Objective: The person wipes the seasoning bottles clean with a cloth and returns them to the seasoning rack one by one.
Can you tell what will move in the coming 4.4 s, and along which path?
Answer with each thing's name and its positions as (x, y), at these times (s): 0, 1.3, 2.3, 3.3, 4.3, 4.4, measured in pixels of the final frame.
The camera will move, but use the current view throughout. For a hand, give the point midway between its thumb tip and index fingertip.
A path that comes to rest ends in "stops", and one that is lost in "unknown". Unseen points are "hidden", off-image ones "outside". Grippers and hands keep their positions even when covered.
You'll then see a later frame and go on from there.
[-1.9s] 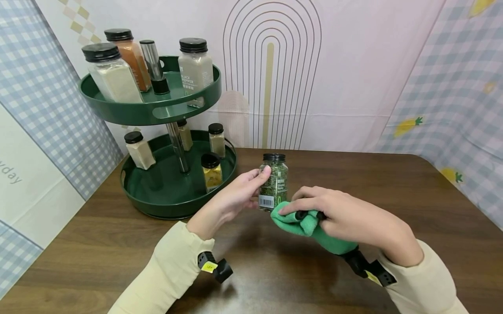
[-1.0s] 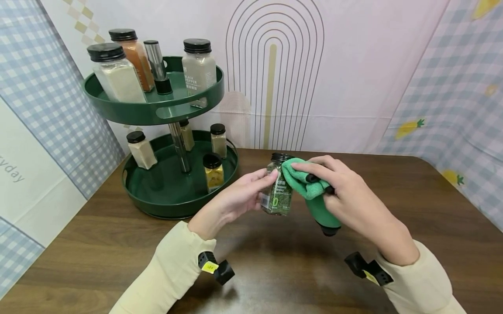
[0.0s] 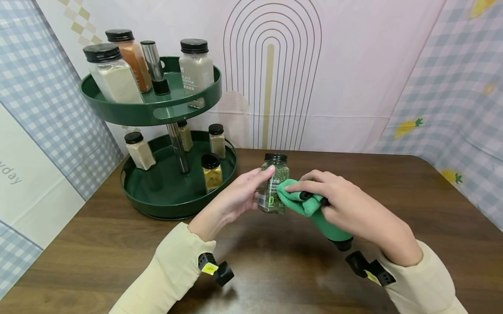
green cloth: (312, 208) (313, 194) (306, 188) (302, 226) (313, 191) (312, 193)
right hand: (308, 194) (313, 182) (310, 175) (296, 212) (317, 176) (315, 178)

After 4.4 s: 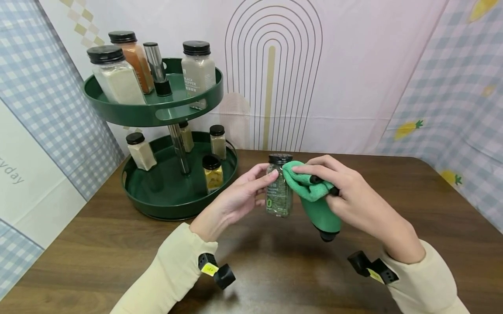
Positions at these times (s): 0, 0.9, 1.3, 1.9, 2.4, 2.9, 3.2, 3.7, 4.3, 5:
green herb jar with black lid: (279, 186) (276, 183) (280, 186) (282, 189) (276, 184) (274, 184) (274, 187) (277, 187) (265, 176) (262, 174)
green cloth: (313, 194) (316, 224) (317, 189) (312, 197) (315, 222) (315, 196) (307, 191) (306, 193) (313, 209) (299, 198)
left hand: (278, 170) (274, 168) (278, 171) (280, 176) (273, 171) (277, 170) (281, 177) (278, 170) (265, 165) (259, 164)
right hand: (315, 179) (309, 209) (320, 177) (312, 188) (311, 210) (315, 183) (308, 173) (308, 179) (309, 194) (301, 192)

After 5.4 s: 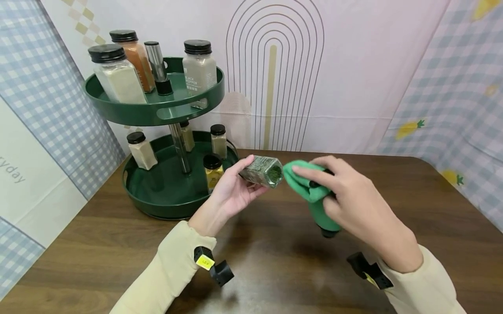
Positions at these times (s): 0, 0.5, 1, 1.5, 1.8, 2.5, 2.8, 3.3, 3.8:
green herb jar with black lid: (260, 171) (263, 171) (261, 169) (264, 174) (263, 171) (264, 175) (262, 172) (196, 166) (155, 175)
green cloth: (311, 190) (294, 198) (310, 187) (302, 185) (312, 174) (305, 184) (325, 193) (333, 224) (330, 227)
left hand: (257, 159) (258, 159) (257, 157) (261, 159) (258, 158) (261, 161) (257, 156) (203, 151) (159, 162)
right hand: (312, 178) (299, 194) (312, 181) (308, 184) (318, 175) (312, 180) (321, 183) (322, 206) (318, 209)

